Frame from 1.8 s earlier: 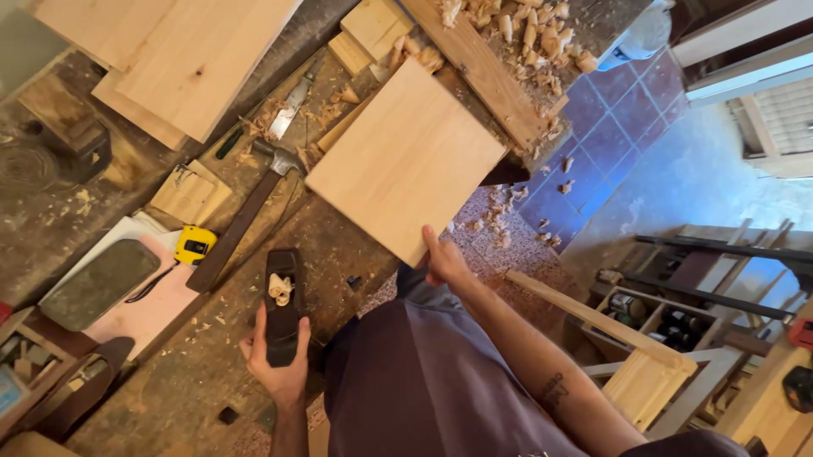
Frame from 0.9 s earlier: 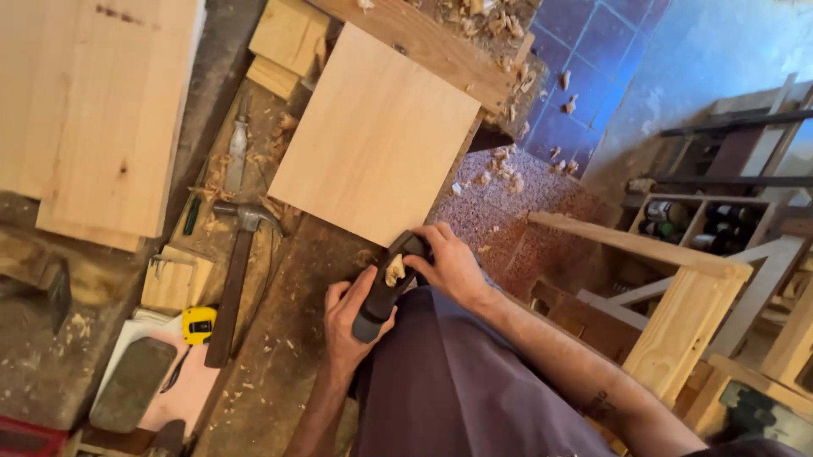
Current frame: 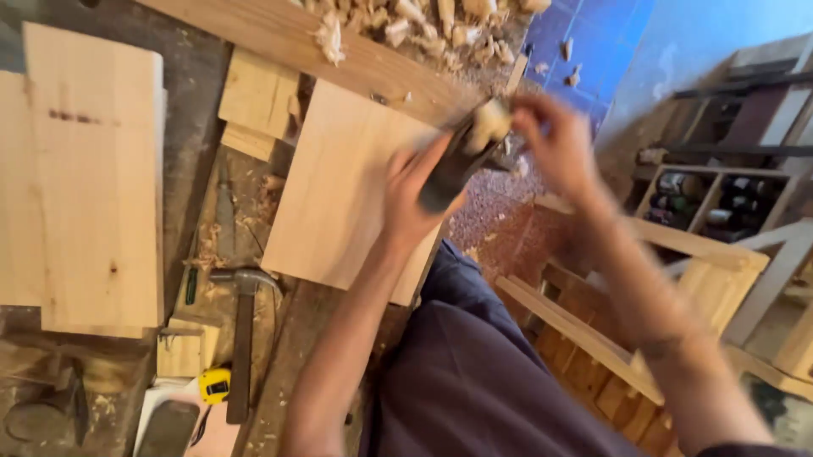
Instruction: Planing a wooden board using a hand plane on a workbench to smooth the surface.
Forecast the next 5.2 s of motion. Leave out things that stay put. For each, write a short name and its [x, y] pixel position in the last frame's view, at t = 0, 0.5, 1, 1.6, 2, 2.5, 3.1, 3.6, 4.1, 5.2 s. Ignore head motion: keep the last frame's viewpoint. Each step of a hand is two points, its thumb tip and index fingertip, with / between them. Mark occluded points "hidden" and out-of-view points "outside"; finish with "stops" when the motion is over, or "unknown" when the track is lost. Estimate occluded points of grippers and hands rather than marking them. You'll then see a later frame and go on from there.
square light wooden board: [358, 190] [358, 190] [358, 190] [358, 190] [358, 190] [358, 190] [358, 190] [358, 190] [358, 190] [354, 272]
black metal hand plane: [467, 152] [311, 390] [325, 391] outside stops
wooden hand plane with blue blade: [79, 378] [79, 378] [79, 378] [79, 378] [80, 382] [397, 288] [426, 268] [435, 244] [505, 112] [318, 372]
left hand: [461, 182]/[444, 131] [335, 418]/[292, 407] [333, 438]/[288, 437] outside [105, 425]/[110, 417] [395, 356]/[401, 346] [448, 274]/[421, 232] [455, 238]/[436, 199] [505, 116]/[487, 113] [335, 394]/[290, 388]
right hand: [514, 109]/[511, 93] [479, 235]/[460, 197] [430, 283]/[418, 264] [459, 228]/[452, 213] [496, 263]/[485, 258] [456, 260]/[445, 254] [442, 232]/[462, 216] [454, 207]/[476, 197] [535, 83]/[541, 96] [401, 312]/[426, 244]

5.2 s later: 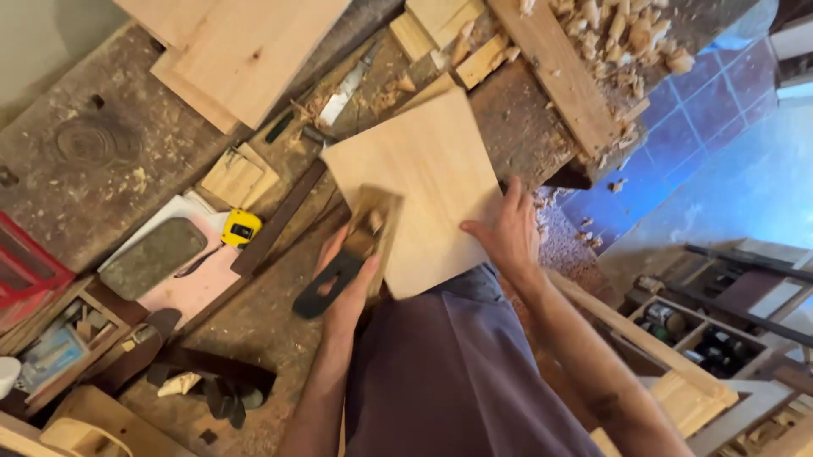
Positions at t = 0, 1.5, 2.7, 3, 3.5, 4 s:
square light wooden board: [419, 190] [489, 139] stops
wooden hand plane with blue blade: [356, 248] [365, 149] [510, 33] [529, 58] [479, 136] [394, 180]
left hand: [385, 253]/[348, 228] [379, 182]/[358, 143] [517, 51]/[506, 27] [543, 77]/[525, 41] [497, 162]/[488, 127] [404, 206]/[407, 175]
right hand: [460, 228]/[515, 177] [387, 167]/[404, 147] [549, 52]/[561, 46] [567, 50]/[578, 53] [543, 138]/[541, 124] [428, 206]/[425, 197]

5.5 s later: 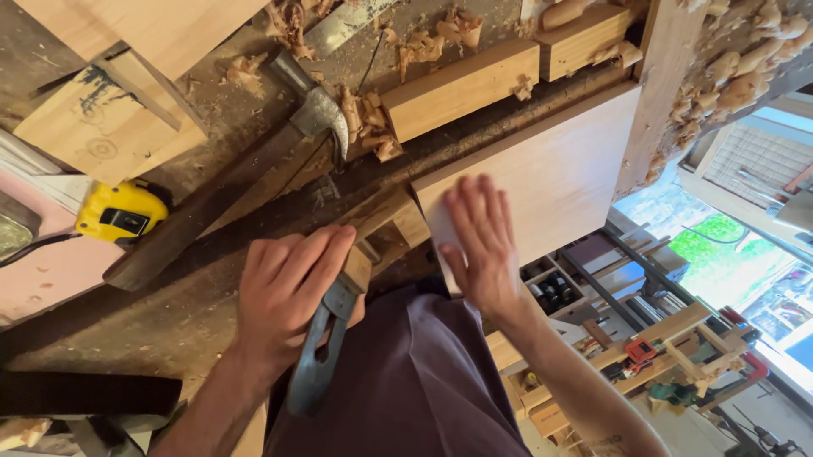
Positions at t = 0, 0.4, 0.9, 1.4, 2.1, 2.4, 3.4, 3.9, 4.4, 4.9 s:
wooden hand plane with blue blade: [356, 260] [400, 242] [414, 235] [486, 178] [740, 210] [541, 276] [495, 210] [709, 194] [422, 372] [465, 318]
left hand: [341, 274]/[356, 222] [399, 254]/[407, 208] [417, 248]/[432, 207] [499, 181]/[511, 140] [753, 204]/[766, 186] [532, 304]/[553, 260] [509, 246]/[514, 168] [728, 260]/[742, 181] [430, 386]/[420, 352] [466, 331]/[473, 295]
right hand: [437, 246]/[448, 194] [451, 215]/[468, 172] [454, 230]/[477, 194] [516, 167]/[539, 136] [758, 232]/[755, 228] [538, 268]/[563, 266] [533, 184]/[558, 154] [725, 195]/[751, 183] [500, 288]/[517, 224] [561, 244]/[563, 217]

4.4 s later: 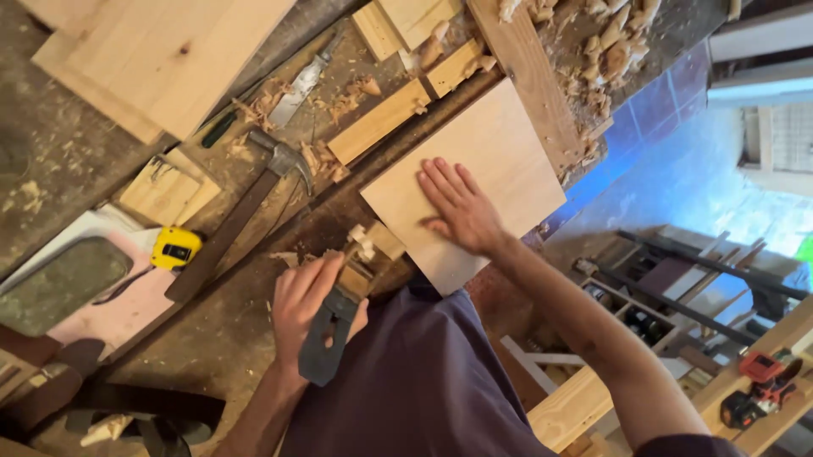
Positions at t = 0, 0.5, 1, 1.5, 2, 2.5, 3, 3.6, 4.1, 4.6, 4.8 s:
square light wooden board: [466, 182] [466, 182] [466, 182] [466, 182] [467, 183] [447, 194] [438, 207] [430, 152] stops
wooden hand plane with blue blade: [353, 282] [389, 242] [540, 86] [464, 233] [367, 288] [335, 317] [355, 319] [409, 277] [457, 235] [540, 183] [544, 179]
left hand: [367, 298]/[344, 261] [400, 260]/[382, 217] [533, 105]/[541, 50] [471, 259]/[468, 211] [375, 296]/[350, 253] [353, 330]/[324, 294] [373, 332]/[345, 295] [423, 298]/[399, 254] [467, 250]/[453, 207] [546, 199]/[536, 165] [562, 185]/[555, 156]
right hand: [427, 227]/[423, 174] [473, 185]/[468, 165] [560, 83]/[574, 51] [575, 229]/[572, 226] [511, 209]/[556, 172] [468, 257]/[504, 255] [475, 284]/[481, 281] [463, 230]/[466, 239] [510, 173]/[533, 189] [571, 185]/[558, 178] [570, 182]/[568, 175]

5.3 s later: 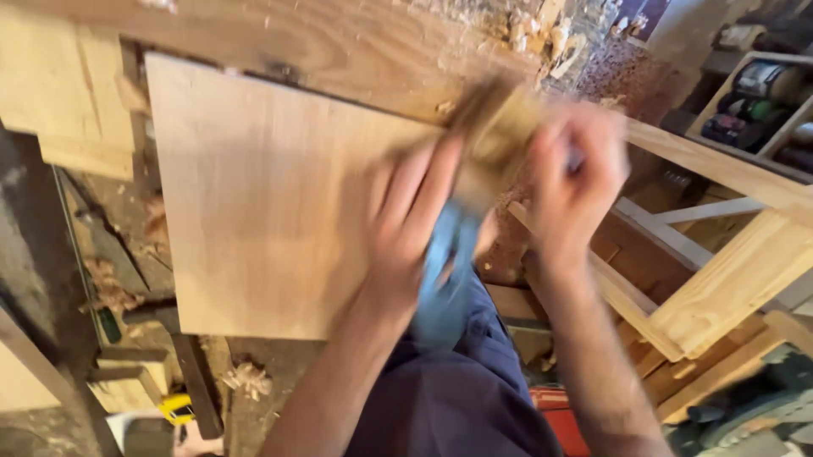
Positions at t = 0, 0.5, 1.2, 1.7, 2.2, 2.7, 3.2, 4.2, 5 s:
square light wooden board: [299, 203] [299, 203] [299, 203] [299, 203] [299, 203] [299, 203] [299, 203] [292, 268] [345, 242]
wooden hand plane with blue blade: [473, 184] [474, 361] [401, 421] [414, 289] [501, 123] [389, 447] outside outside outside
left hand: [503, 232]/[476, 128] [474, 390]/[464, 335] [410, 427]/[383, 394] [426, 310]/[389, 271] [496, 144]/[476, 108] outside/[379, 419] outside outside outside
right hand: [562, 114]/[555, 116] [556, 236]/[541, 221] [461, 233]/[436, 208] [467, 233]/[470, 197] [602, 61]/[610, 110] [493, 266]/[484, 230] [445, 292]/[424, 267] [364, 373]/[381, 348] [379, 382]/[427, 334]

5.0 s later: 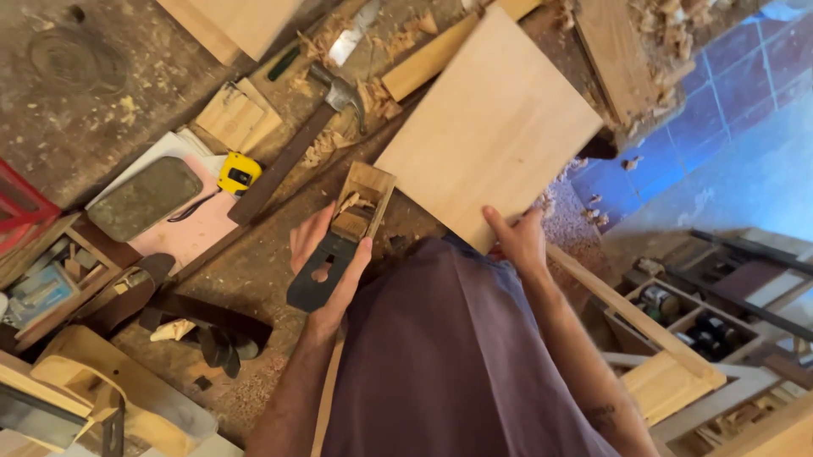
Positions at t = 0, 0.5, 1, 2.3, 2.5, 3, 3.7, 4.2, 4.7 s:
square light wooden board: [489, 127] [515, 101] [514, 89] stops
wooden hand plane with blue blade: [347, 228] [359, 196] [373, 130] [555, 4] [759, 87] [410, 164] [477, 64] [581, 116] [371, 137]
left hand: [369, 233]/[331, 200] [377, 208]/[346, 166] [389, 143]/[369, 101] outside [697, 41]/[697, 16] [415, 188]/[405, 134] [486, 38]/[481, 2] [573, 121]/[581, 65] [388, 155]/[376, 107]
right hand: [487, 203]/[523, 202] [519, 166]/[521, 189] [433, 121]/[456, 104] [603, 14]/[618, 9] [780, 118]/[789, 105] [439, 149]/[451, 127] [520, 76]/[534, 61] [616, 106]/[623, 107] [392, 83]/[389, 91]

